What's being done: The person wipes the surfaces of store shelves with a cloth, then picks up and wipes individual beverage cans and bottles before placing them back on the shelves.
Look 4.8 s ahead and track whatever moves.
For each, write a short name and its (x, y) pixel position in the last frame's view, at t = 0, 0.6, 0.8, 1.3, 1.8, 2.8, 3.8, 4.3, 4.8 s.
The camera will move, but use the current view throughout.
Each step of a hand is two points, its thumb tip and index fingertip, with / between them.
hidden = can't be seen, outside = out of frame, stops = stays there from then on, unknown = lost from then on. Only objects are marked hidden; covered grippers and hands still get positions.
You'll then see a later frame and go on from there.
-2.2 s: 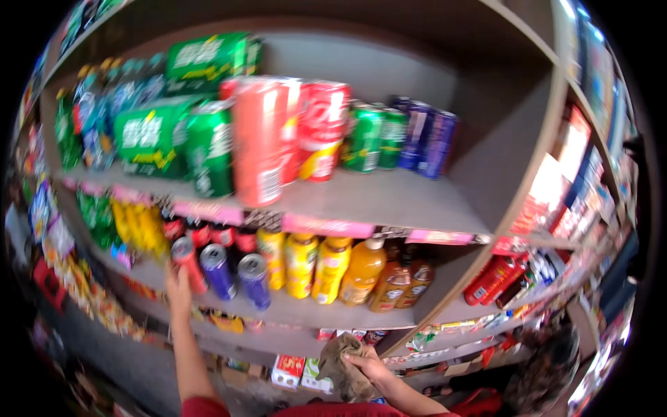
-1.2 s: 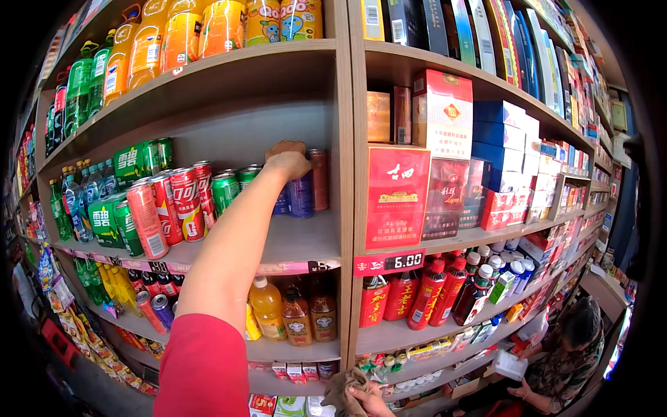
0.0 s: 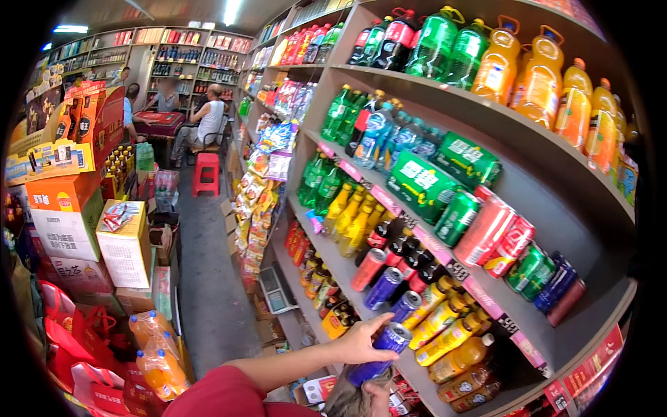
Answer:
olive-brown cloth: (349, 396) (366, 341) (397, 368) (382, 377) (384, 375) (385, 345) (336, 369) outside outside
slim blue can: (379, 353) (364, 367) (359, 371) (350, 384) (359, 365) (354, 359) (340, 328) (346, 252) (353, 251)
left hand: (393, 358)/(393, 318) (369, 369)/(372, 341) (362, 388)/(371, 360) (354, 401)/(369, 372) (357, 377)/(367, 348) (365, 376)/(369, 352) (342, 344)/(345, 322) (354, 261)/(349, 248) (383, 279)/(385, 267)
right hand: (362, 377)/(366, 368) (360, 359)/(377, 333) (395, 367)/(400, 346) (371, 385)/(375, 360) (378, 370)/(387, 350) (368, 362)/(392, 329) (342, 362)/(343, 354) (366, 412)/(372, 406) (369, 412)/(371, 408)

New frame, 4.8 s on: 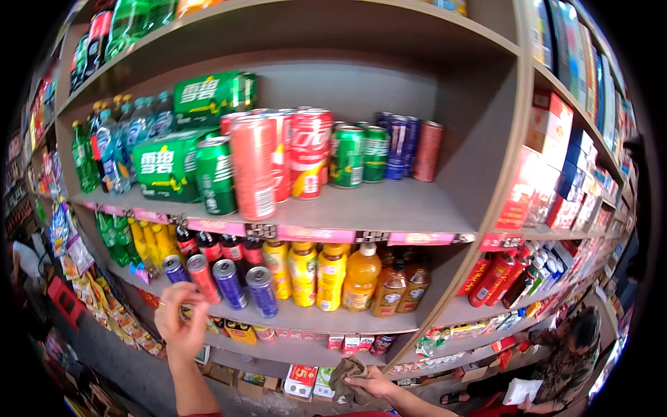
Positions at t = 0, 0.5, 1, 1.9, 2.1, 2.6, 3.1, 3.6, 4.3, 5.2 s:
olive-brown cloth: (351, 381) (407, 368) (429, 369) (330, 364) (334, 359) (312, 370) (323, 365) (325, 379) (337, 368) (360, 368)
slim blue can: (396, 147) (403, 148) (394, 151) (296, 367) (286, 370) (314, 388) (301, 374) (308, 369) (294, 362) (292, 297)
left hand: (205, 303)/(193, 293) (419, 125)/(396, 116) (416, 128)/(401, 103) (328, 379)/(302, 343) (312, 382)/(291, 357) (332, 404)/(318, 371) (325, 382)/(302, 359) (323, 376)/(301, 356) (314, 367)/(295, 346) (308, 317)/(288, 308)
right hand: (345, 379)/(342, 373) (405, 371)/(406, 355) (428, 371)/(426, 365) (321, 366)/(311, 350) (326, 367)/(324, 346) (314, 381)/(308, 360) (326, 384)/(315, 357) (341, 392)/(326, 375) (347, 373)/(336, 356) (358, 365)/(354, 350)

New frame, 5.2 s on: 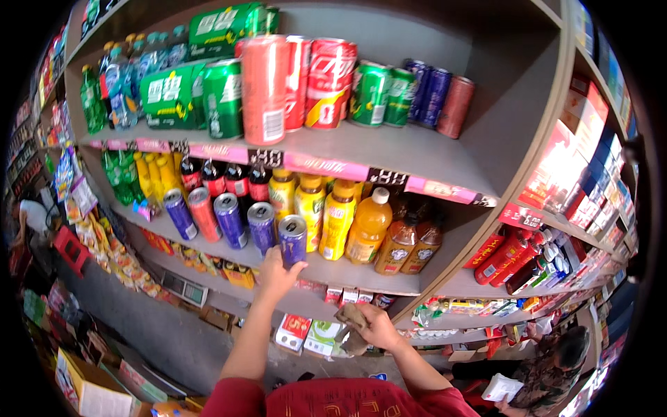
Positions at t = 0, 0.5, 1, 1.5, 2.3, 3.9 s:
olive-brown cloth: (352, 326) (393, 332) hidden hidden (338, 333) (353, 349)
slim pink can: (455, 106) (455, 106) (455, 106) (451, 110) (346, 299) (321, 323)
left hand: (306, 263)/(287, 252) (372, 249)/(355, 235) (450, 92)/(446, 72) (466, 101)/(449, 82) (359, 318)/(340, 262) (340, 343)/(329, 304)
right hand: (351, 323)/(349, 305) (391, 328)/(395, 310) (438, 350)/(440, 340) (442, 342)/(445, 329) (365, 295)/(340, 285) (338, 327)/(328, 318)

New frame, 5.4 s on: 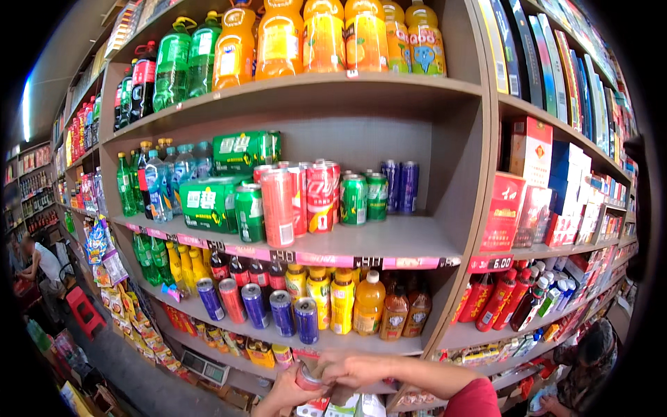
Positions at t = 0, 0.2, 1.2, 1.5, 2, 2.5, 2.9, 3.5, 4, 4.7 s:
olive-brown cloth: (336, 384) (337, 374) (302, 362) (334, 364) (339, 383) (312, 375) (315, 395) (333, 400) (347, 403) (363, 414)
slim pink can: (308, 376) (310, 377) (311, 371) (314, 373) (308, 369) (287, 368) (275, 356) (299, 383) (234, 354) (254, 319)
left hand: (326, 390)/(312, 364) (327, 390)/(312, 362) (329, 392)/(318, 373) (328, 396)/(310, 371) (327, 380)/(309, 361) (306, 379)/(293, 365) (307, 373)/(287, 349) (322, 391)/(304, 369) (265, 367)/(256, 356) (273, 338)/(259, 333)
right hand: (336, 382)/(329, 381) (331, 369)/(326, 366) (315, 367)/(306, 358) (329, 356)/(323, 349) (334, 368)/(330, 365) (327, 346)/(319, 345) (312, 362)/(303, 363) (319, 370)/(314, 374) (347, 382)/(346, 382) (360, 397)/(357, 392)

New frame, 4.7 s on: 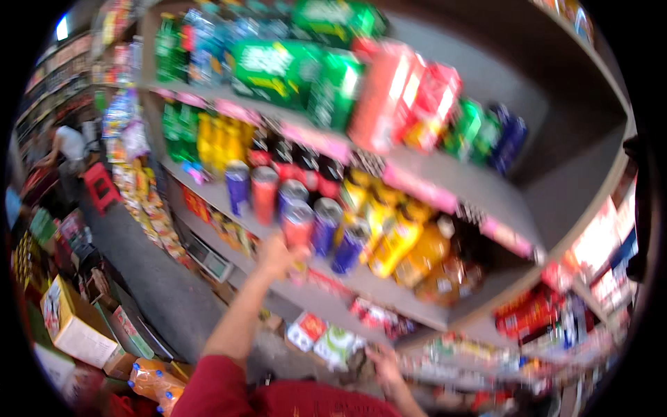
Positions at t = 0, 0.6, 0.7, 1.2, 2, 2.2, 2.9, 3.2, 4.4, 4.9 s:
olive-brown cloth: (362, 370) (365, 350) (361, 351) (395, 371) hidden hidden (400, 366) (359, 361) (405, 341) (396, 345)
slim pink can: (298, 227) (317, 223) stops
slim blue can: (509, 144) (509, 144) (509, 144) (509, 144) (507, 159) (512, 158) (493, 267) (390, 330) (352, 353) (366, 342)
left hand: (309, 253)/(293, 241) (318, 251)/(301, 247) (310, 254)/(293, 246) (526, 157)/(515, 133) (532, 153)/(523, 132) (532, 163)/(522, 138) (511, 278)/(527, 234) (400, 347)/(399, 314) (369, 373)/(371, 337) (369, 360)/(369, 324)
right hand: (368, 351)/(367, 343) (374, 340)/(373, 331) (370, 340)/(369, 332) (405, 360)/(403, 354) (444, 396)/(442, 395) (446, 392)/(443, 390) (415, 352)/(405, 346) (394, 328)/(373, 325) (380, 368)/(390, 354) (384, 358)/(396, 351)

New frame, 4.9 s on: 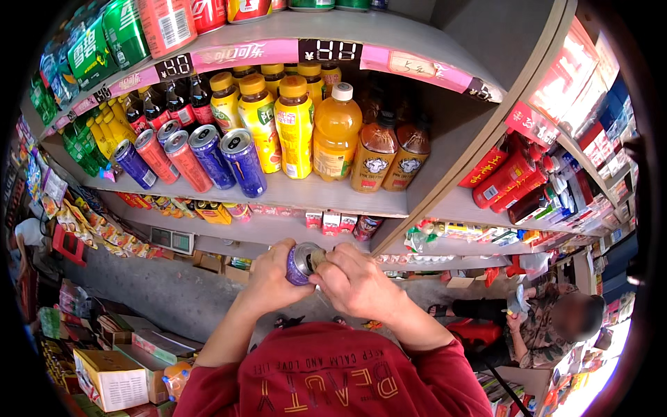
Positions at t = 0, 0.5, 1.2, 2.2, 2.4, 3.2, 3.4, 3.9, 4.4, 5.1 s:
olive-brown cloth: (325, 261) (331, 246) (282, 293) (371, 276) (383, 278) (432, 283) (457, 283) (495, 296) (396, 264) (384, 241)
slim blue can: (302, 264) (296, 265) (251, 252) (280, 170) (288, 166) (293, 171) stops
slim blue can: outside outside outside outside outside outside outside outside (418, 144) (307, 233)
left hand: (314, 284)/(295, 242) (312, 287)/(295, 248) (280, 264)/(258, 228) (302, 180)/(277, 159) (306, 177)/(279, 173) outside outside outside (442, 133)/outside (326, 262)/(309, 216)
right hand: (319, 281)/(326, 269) (330, 231)/(332, 221) (294, 240)/(273, 244) (379, 257)/(377, 250) (396, 261)/(396, 252) (447, 273)/(447, 262) (465, 283)/(465, 273) (492, 292)/(493, 284) (425, 244)/(405, 233) (379, 238)/(387, 203)

